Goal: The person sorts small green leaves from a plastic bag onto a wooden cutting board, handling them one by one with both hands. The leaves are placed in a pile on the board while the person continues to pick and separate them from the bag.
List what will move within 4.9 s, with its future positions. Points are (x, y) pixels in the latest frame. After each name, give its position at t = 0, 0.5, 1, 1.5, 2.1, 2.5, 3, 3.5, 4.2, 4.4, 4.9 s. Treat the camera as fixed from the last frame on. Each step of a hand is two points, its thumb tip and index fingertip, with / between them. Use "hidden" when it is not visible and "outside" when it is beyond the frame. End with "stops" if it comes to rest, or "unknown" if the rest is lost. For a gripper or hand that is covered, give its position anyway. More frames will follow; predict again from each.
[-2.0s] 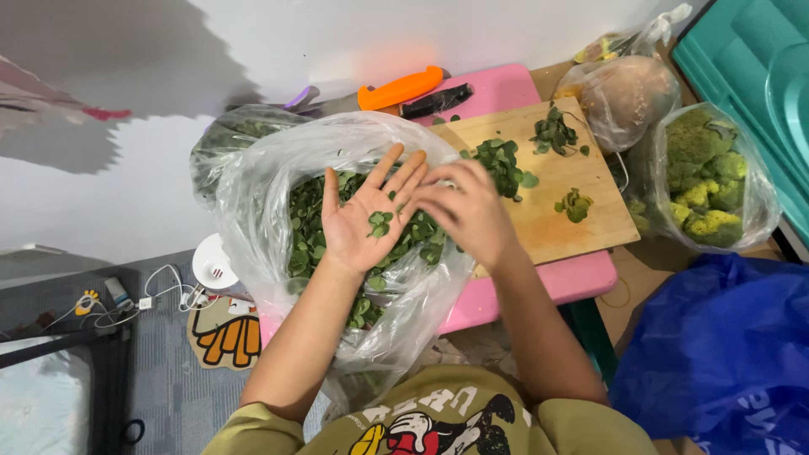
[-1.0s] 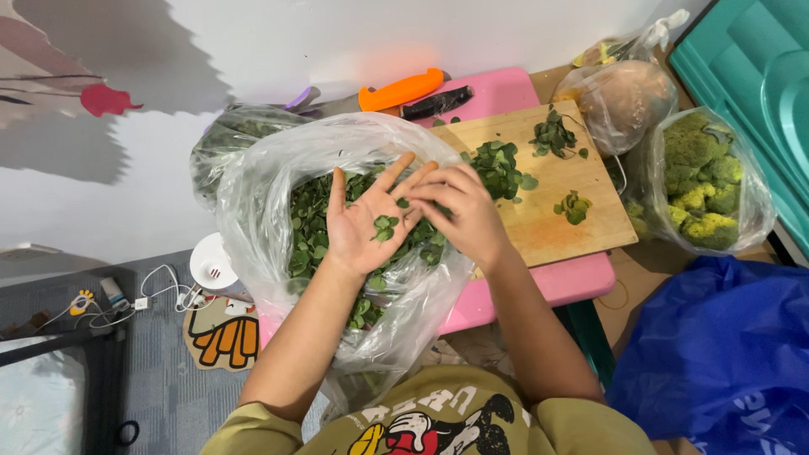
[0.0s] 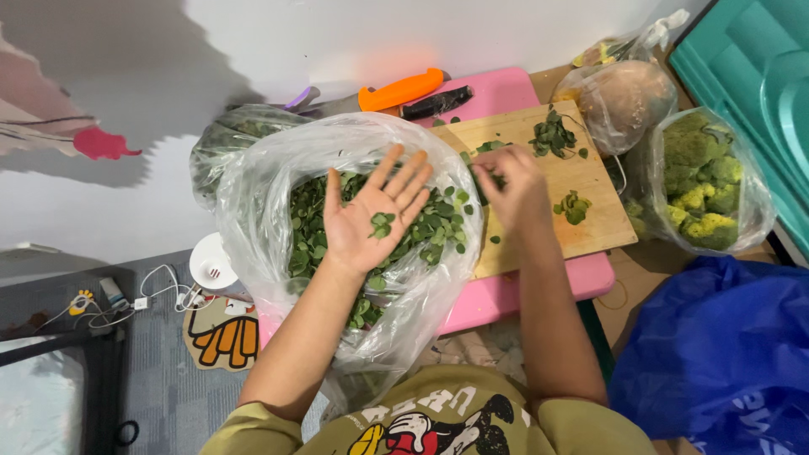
left hand: (329, 164)/(401, 146) (326, 170)/(382, 147) (333, 166)/(401, 147) (341, 166)/(416, 158) (340, 166)/(416, 159) (337, 166)/(412, 158) (331, 163)/(408, 149) stops
right hand: (478, 171)/(480, 162) (451, 187)/(443, 180) (402, 211)/(390, 196) (395, 210)/(397, 199) (479, 156)/(475, 151) (578, 143)/(583, 128) (420, 215)/(421, 203) (390, 238)/(384, 227) (381, 234)/(385, 222) (384, 227)/(388, 217) (477, 152)/(477, 145)

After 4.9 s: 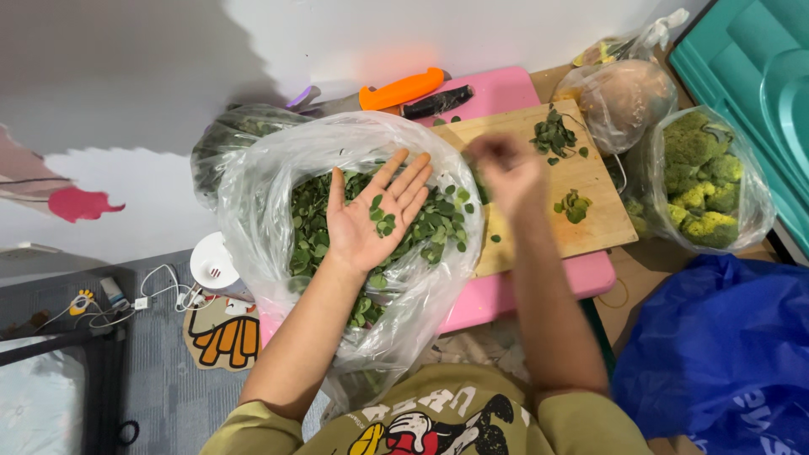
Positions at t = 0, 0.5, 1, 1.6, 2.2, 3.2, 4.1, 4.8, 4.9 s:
left hand: (335, 165)/(405, 149) (341, 166)/(392, 146) (301, 174)/(364, 142) (264, 170)/(301, 127) (311, 162)/(365, 135) (371, 175)/(406, 156) (370, 174)/(411, 157) (371, 179)/(414, 165) (372, 181)/(415, 166)
right hand: (478, 151)/(477, 144) (558, 137)/(565, 113) (432, 192)/(429, 180) (384, 261)/(361, 240) (399, 204)/(395, 187) (408, 209)/(405, 199) (444, 194)/(446, 189) (496, 168)/(500, 159) (468, 174)/(470, 164)

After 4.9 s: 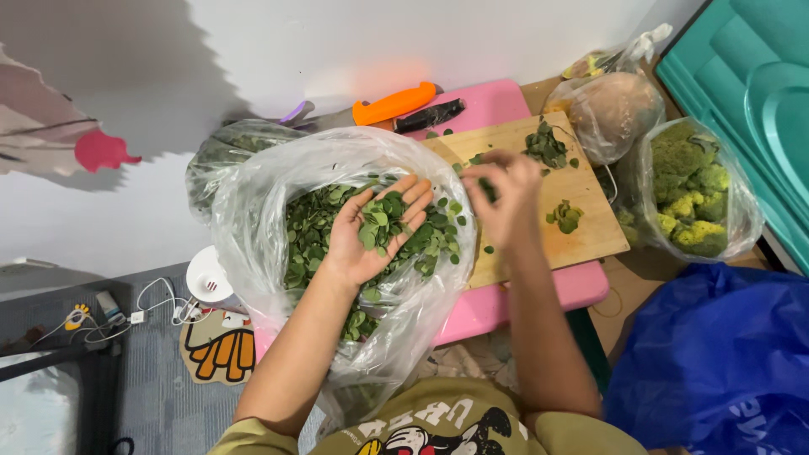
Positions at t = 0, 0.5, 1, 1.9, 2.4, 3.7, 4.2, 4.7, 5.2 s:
left hand: (371, 190)/(413, 176) (373, 196)/(409, 193) (371, 193)/(418, 182) (375, 188)/(405, 194) (366, 186)/(413, 175) (369, 180)/(422, 179) (362, 181)/(416, 177) (364, 181)/(417, 177) (370, 183)/(415, 186)
right hand: (466, 183)/(468, 173) (413, 205)/(412, 196) (481, 175)/(484, 169) (385, 235)/(384, 225) (496, 159)/(502, 159) (410, 208)/(416, 200) (483, 175)/(487, 172) (447, 188)/(448, 181) (406, 209)/(402, 200)

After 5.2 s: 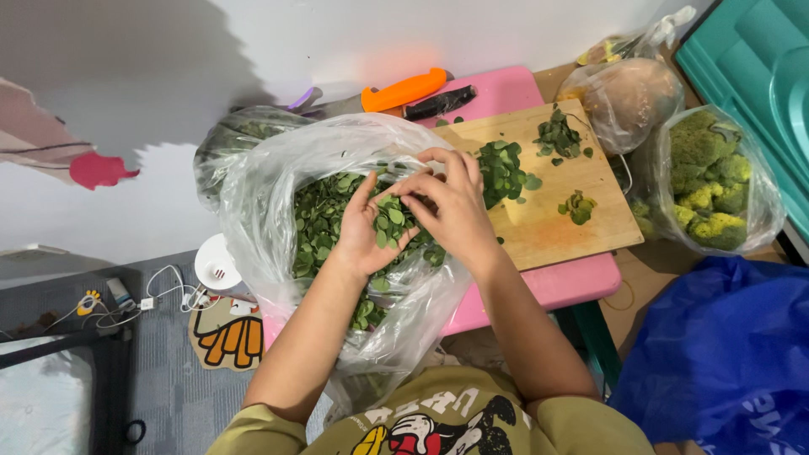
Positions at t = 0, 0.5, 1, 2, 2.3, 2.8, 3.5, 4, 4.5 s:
small green leaf: hidden (432, 174) (443, 159) hidden hidden hidden hidden hidden hidden
right hand: (408, 200)/(404, 191) (445, 176)/(447, 170) (455, 162)/(456, 160) (442, 190)/(439, 178) (489, 165)/(490, 156) (423, 201)/(419, 191) (449, 174)/(466, 179) (493, 167)/(497, 159) (416, 201)/(418, 187)

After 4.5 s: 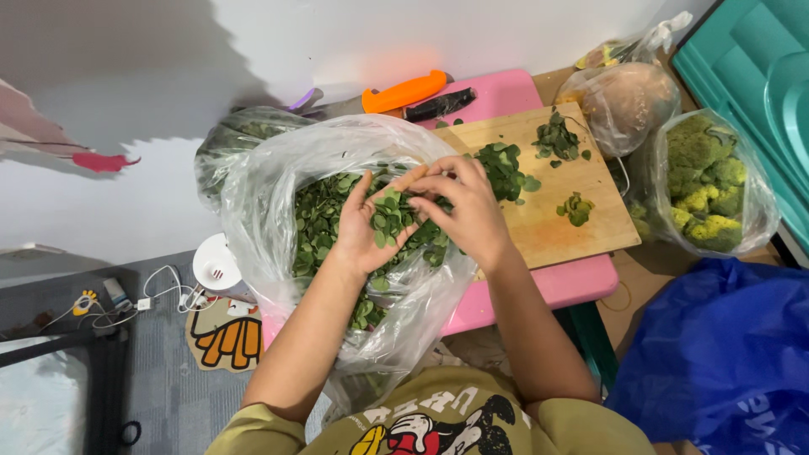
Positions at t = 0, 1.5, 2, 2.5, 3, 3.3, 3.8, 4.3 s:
right hand: (418, 201)/(420, 186) (401, 211)/(392, 196) (457, 177)/(461, 165) (442, 187)/(440, 171) (411, 199)/(409, 190) (422, 191)/(418, 183) (500, 170)/(500, 164) (450, 189)/(446, 180)

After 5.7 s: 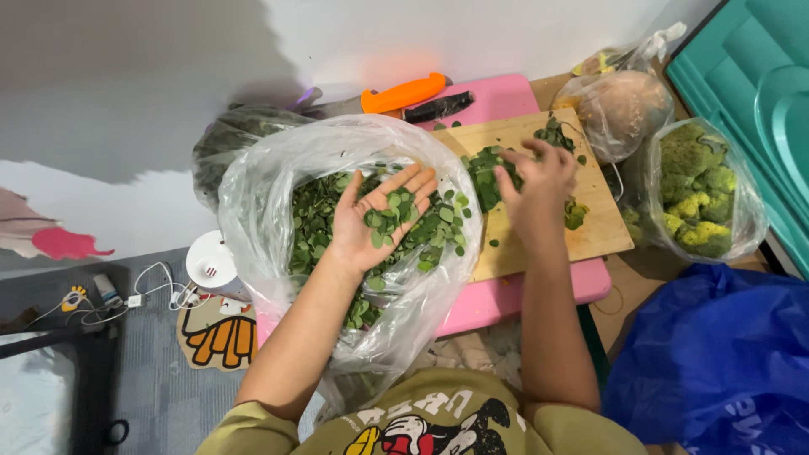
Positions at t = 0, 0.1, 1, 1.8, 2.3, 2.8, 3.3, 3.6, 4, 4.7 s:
left hand: (357, 167)/(419, 165) (355, 167)/(418, 164) (359, 168)/(422, 166) (356, 165)/(421, 164) (363, 166)/(429, 168) (362, 167)/(427, 171) (358, 166)/(423, 167) (359, 169)/(421, 172) (365, 171)/(413, 183) (363, 168)/(428, 172)
right hand: (498, 173)/(501, 158) (473, 174)/(474, 161) (454, 183)/(456, 176) (479, 180)/(477, 171) (425, 202)/(419, 187) (437, 190)/(434, 181) (494, 175)/(499, 152) (408, 206)/(406, 195) (380, 225)/(378, 213) (462, 173)/(465, 165)

